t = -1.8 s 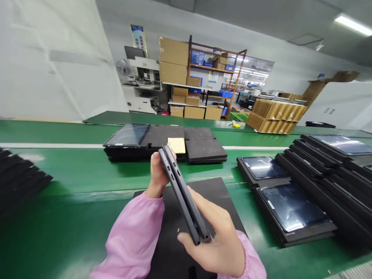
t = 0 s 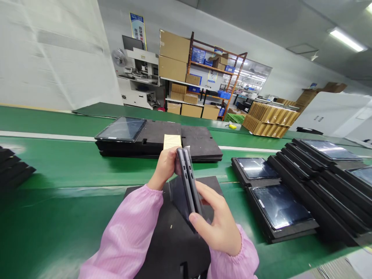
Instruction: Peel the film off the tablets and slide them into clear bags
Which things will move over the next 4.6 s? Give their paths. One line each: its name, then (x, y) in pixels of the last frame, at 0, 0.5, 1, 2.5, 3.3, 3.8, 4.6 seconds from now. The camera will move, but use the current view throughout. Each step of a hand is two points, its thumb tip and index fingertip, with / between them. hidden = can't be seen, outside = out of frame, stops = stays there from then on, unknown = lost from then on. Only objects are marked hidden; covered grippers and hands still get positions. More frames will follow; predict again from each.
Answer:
left hand: (172, 150)/(179, 163) (174, 150)/(180, 162) (170, 146)/(178, 157) (175, 149)/(179, 161) (177, 151)/(179, 163) (179, 153)/(180, 164) (182, 151)/(181, 164)
right hand: (190, 213)/(184, 180) (198, 210)/(186, 180) (198, 199)/(185, 175) (199, 204)/(192, 184) (199, 207)/(191, 186) (200, 212)/(190, 188) (203, 202)/(194, 183)

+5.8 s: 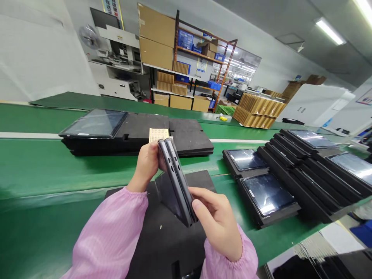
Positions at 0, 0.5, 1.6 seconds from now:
left hand: (153, 142)/(163, 155) (157, 143)/(163, 156) (161, 143)/(169, 158)
right hand: (191, 202)/(178, 190) (192, 205)/(178, 192) (188, 223)/(173, 200)

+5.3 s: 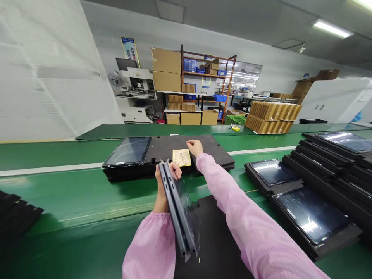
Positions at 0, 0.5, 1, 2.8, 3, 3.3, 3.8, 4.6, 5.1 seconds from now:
dark grey tablets with film: (178, 209) (201, 208) (212, 212) hidden hidden hidden (221, 211) (223, 221) (225, 224)
left hand: (158, 162)/(172, 176) (175, 162)/(187, 175) (188, 165)/(195, 176) unknown
right hand: (182, 142)/(183, 141) (205, 197)/(204, 194) (225, 233)/(213, 233) (227, 266)/(223, 272) unknown

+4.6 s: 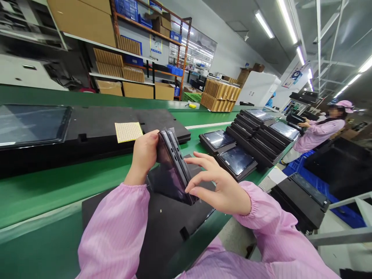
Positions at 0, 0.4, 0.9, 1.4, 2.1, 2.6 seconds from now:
dark grey tablets with film: (174, 169) (176, 170) (176, 169) (176, 167) (175, 164) (173, 160)
right hand: (188, 189)/(185, 197) (194, 191)/(190, 199) (194, 194)/(190, 202) (193, 191)/(189, 199) (190, 179)/(187, 159) (179, 179)/(183, 149)

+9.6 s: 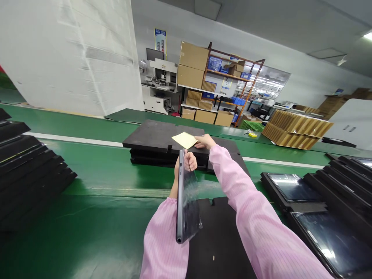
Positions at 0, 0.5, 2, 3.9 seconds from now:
dark grey tablets with film: (186, 198) (236, 222) (259, 255) (248, 234)
right hand: (195, 131)/(197, 132) (231, 232)/(245, 233) (263, 262)/(268, 254) (299, 225)/(303, 249)

